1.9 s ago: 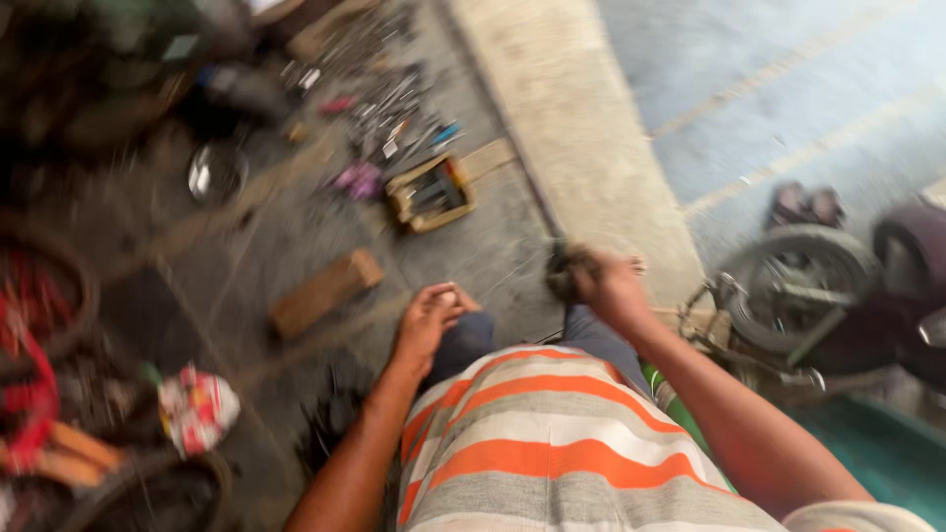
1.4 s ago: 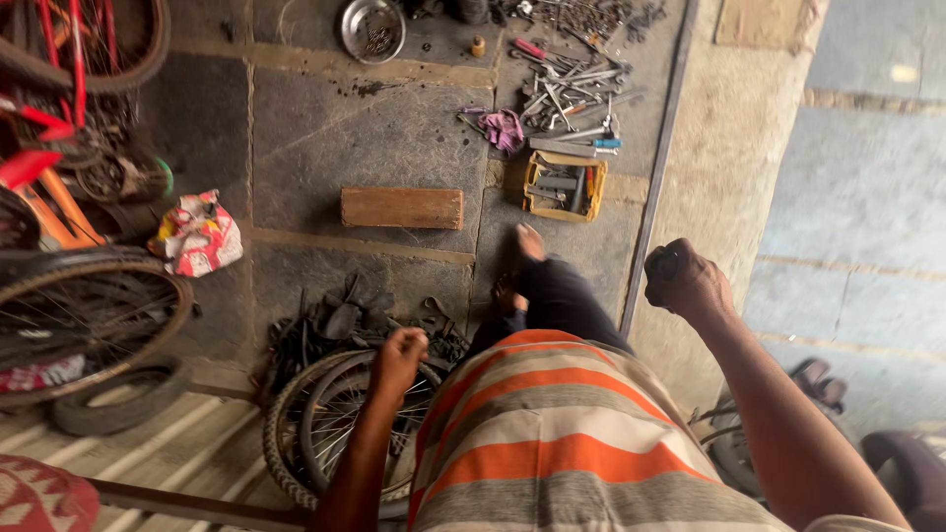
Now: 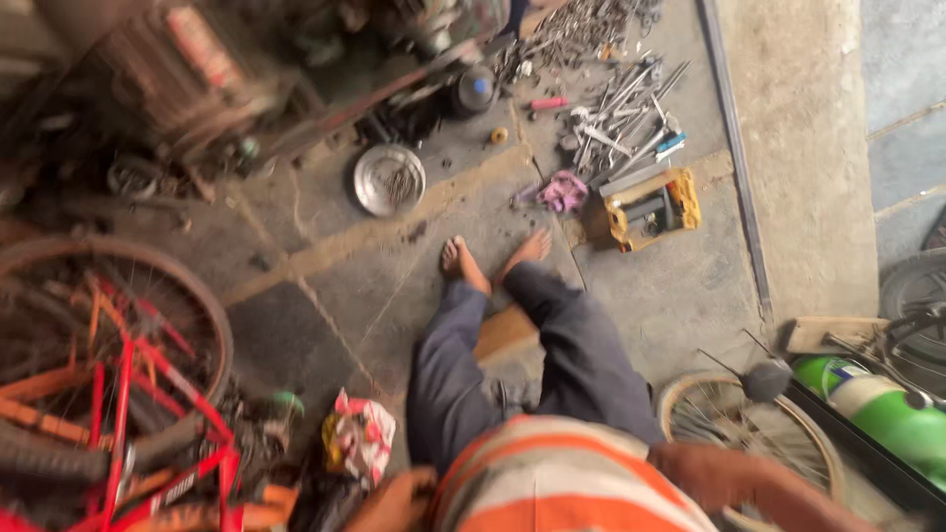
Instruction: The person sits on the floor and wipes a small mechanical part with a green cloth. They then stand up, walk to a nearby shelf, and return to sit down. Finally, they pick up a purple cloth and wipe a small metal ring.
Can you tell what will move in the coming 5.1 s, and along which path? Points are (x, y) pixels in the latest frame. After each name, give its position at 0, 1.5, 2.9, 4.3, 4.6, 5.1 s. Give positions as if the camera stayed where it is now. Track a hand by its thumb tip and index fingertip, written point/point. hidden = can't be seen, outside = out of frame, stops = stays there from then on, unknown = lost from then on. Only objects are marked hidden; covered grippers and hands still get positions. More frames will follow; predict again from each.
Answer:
purple cloth: (563, 191) (563, 191) (499, 221) (492, 243) stops
small metal bearing ring: (446, 163) (446, 163) hidden (434, 184) (430, 165) (436, 182)
left hand: (432, 503)/(440, 499) (462, 245)/(463, 233) (504, 221)/(502, 222) (445, 192)/(441, 179) (446, 173)/(440, 166) (447, 188)/(437, 171)
right hand: (657, 497)/(646, 484) (547, 183)/(552, 179) (529, 219)/(517, 211) (505, 226)/(497, 229) (498, 228)/(493, 231) (494, 235)/(490, 235)

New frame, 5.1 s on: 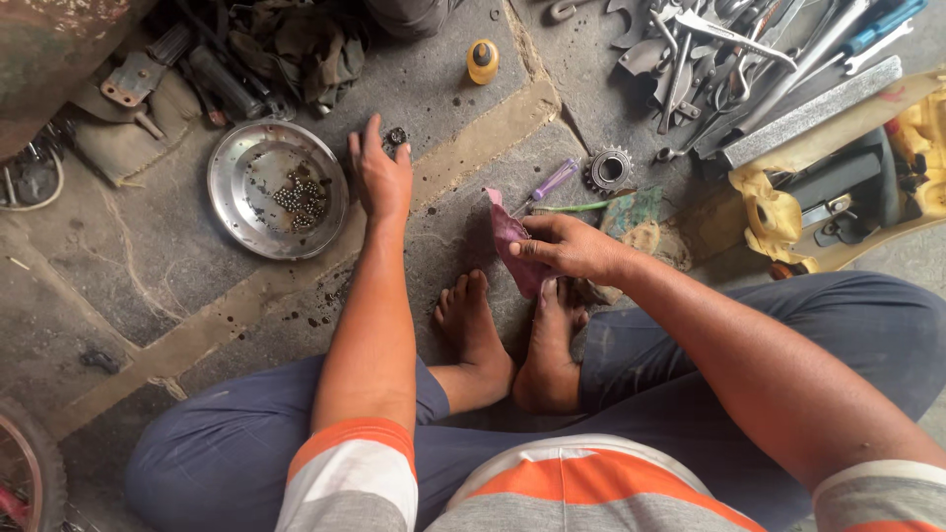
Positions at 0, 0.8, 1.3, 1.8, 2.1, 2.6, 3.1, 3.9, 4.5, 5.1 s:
purple cloth: (516, 244) (522, 257) (526, 269) (522, 253) (524, 257) (527, 259) (556, 142) (551, 204) (534, 216) (529, 204)
small metal bearing ring: (396, 137) (398, 125) (401, 90) (409, 128) (397, 115) (411, 145) (462, 128) (507, 337) hidden hidden
left hand: (406, 147)/(374, 115) (417, 142)/(379, 107) (419, 110)/(397, 93) (420, 142)/(398, 115) (413, 130)/(393, 111) (419, 155)/(409, 137) (459, 133)/(458, 122) (523, 296)/(529, 273) (498, 291)/(502, 291) (507, 285)/(517, 264)
right hand: (514, 248)/(508, 242) (513, 246)/(508, 242) (511, 248)/(509, 248) (513, 224)/(510, 243) (518, 228)/(521, 244) (521, 239)/(540, 260) (586, 129)/(576, 141) (543, 325)/(535, 307) (545, 303)/(526, 276) (580, 266)/(551, 244)

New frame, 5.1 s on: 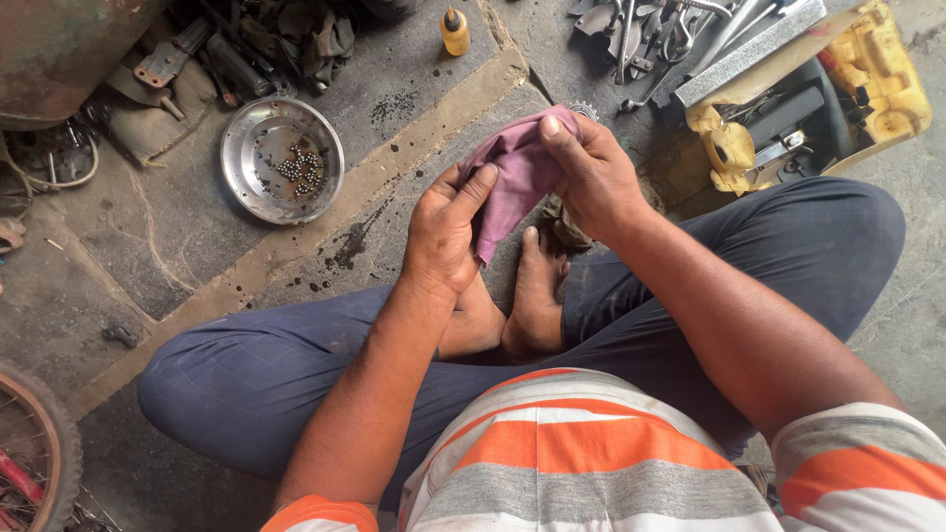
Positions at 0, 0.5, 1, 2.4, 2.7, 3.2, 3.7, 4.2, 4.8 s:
purple cloth: (516, 174) (528, 191) (505, 182) (527, 166) (527, 168) (526, 161) (516, 187) (515, 165) (526, 159)
left hand: (488, 171)/(496, 159) (502, 185)/(518, 176) (481, 179)/(490, 163) (501, 178)/(506, 166) (491, 181)/(502, 170) (508, 188)/(507, 178) (500, 184)/(497, 180) (443, 147)/(427, 130) (501, 182)/(494, 147)
right hand: (543, 133)/(521, 129) (527, 172)/(511, 172) (512, 186)/(509, 153) (525, 164)/(505, 147) (519, 193)/(502, 155) (526, 173)/(517, 148) (517, 189)/(506, 174) (515, 175)/(514, 166) (525, 178)/(514, 177)

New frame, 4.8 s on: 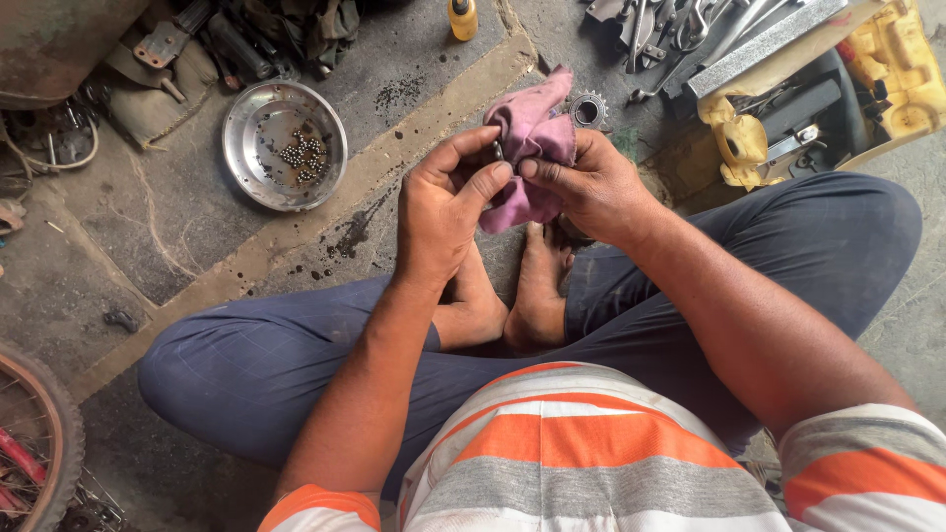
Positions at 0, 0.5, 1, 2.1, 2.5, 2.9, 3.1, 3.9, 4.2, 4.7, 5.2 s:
purple cloth: (529, 148) (534, 151) (539, 164) (536, 177) (535, 149) (583, 110) (536, 119) (565, 132) (562, 130) (553, 181) (551, 142)
small metal bearing ring: (498, 152) (494, 150) (489, 148) (508, 155) (499, 163) (493, 165) (491, 157) (512, 166) (502, 160) stops
left hand: (504, 172)/(497, 135) (496, 175)/(502, 162) (490, 160)/(485, 126) (511, 175)/(504, 130) (497, 172)/(508, 163) (469, 152)/(499, 171) (475, 154)/(502, 181) (492, 170)/(516, 159) (485, 169)/(501, 153) (501, 171)/(509, 165) (493, 169)/(502, 167)
right hand: (528, 167)/(518, 166) (529, 192)/(515, 184) (569, 155)/(552, 136) (549, 181)/(530, 159) (544, 196)/(532, 182) (556, 143)/(559, 144) (522, 200)/(526, 176) (571, 115)/(561, 104) (579, 113)/(570, 127) (538, 151)/(528, 155) (586, 144)/(550, 101)

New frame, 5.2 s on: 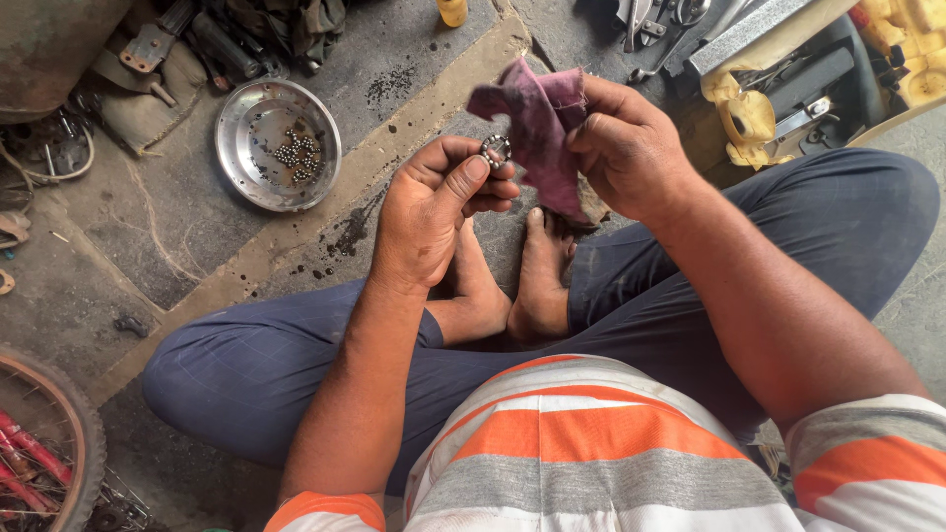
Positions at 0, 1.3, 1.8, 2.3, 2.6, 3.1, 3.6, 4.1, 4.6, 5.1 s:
purple cloth: (541, 130) (508, 146) (513, 166) (509, 185) (513, 147) (519, 157) (540, 126) (535, 154) (530, 161) (523, 173)
small metal bearing ring: (495, 151) hidden hidden hidden hidden hidden (422, 152) (468, 145) (476, 154) (499, 164)
left hand: (479, 162)/(490, 160) (498, 176)/(514, 164) (488, 170)/(484, 157) (491, 177)/(489, 166) (512, 186)/(492, 171) (510, 184)/(513, 166) (434, 158)/(435, 137) (458, 157)/(464, 149) (483, 170)/(471, 137) (499, 179)/(496, 143)
right hand: (577, 130)/(537, 87) (510, 184)/(507, 160) (503, 179)/(505, 152) (513, 174)/(510, 157) (524, 172)/(515, 152) (519, 165)/(516, 140) (561, 131)/(546, 109) (547, 154)/(540, 142) (544, 164)/(543, 151) (525, 162)/(507, 154)

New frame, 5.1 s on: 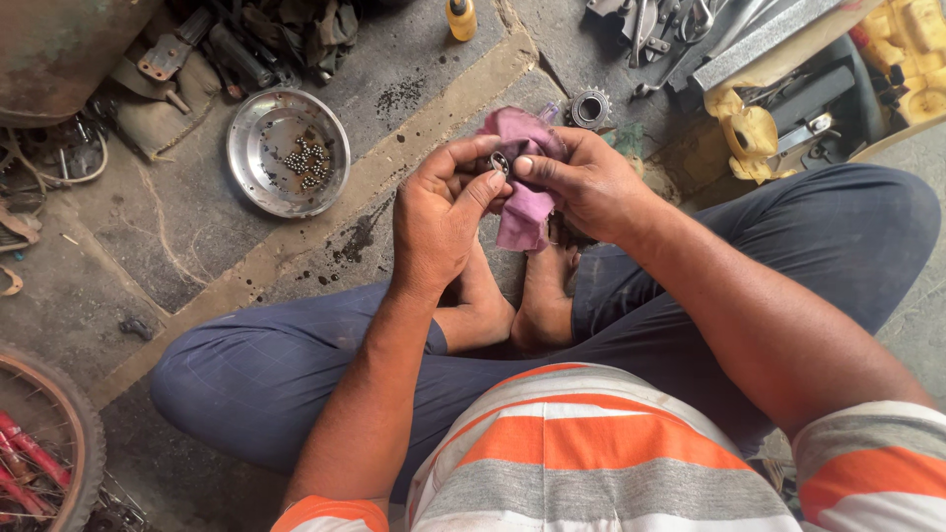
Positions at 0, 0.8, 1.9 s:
left hand: (499, 179)/(497, 144) (475, 174)/(477, 143) (473, 165)/(485, 159)
right hand: (525, 163)/(508, 155) (526, 165)/(518, 161) (538, 174)/(554, 166)

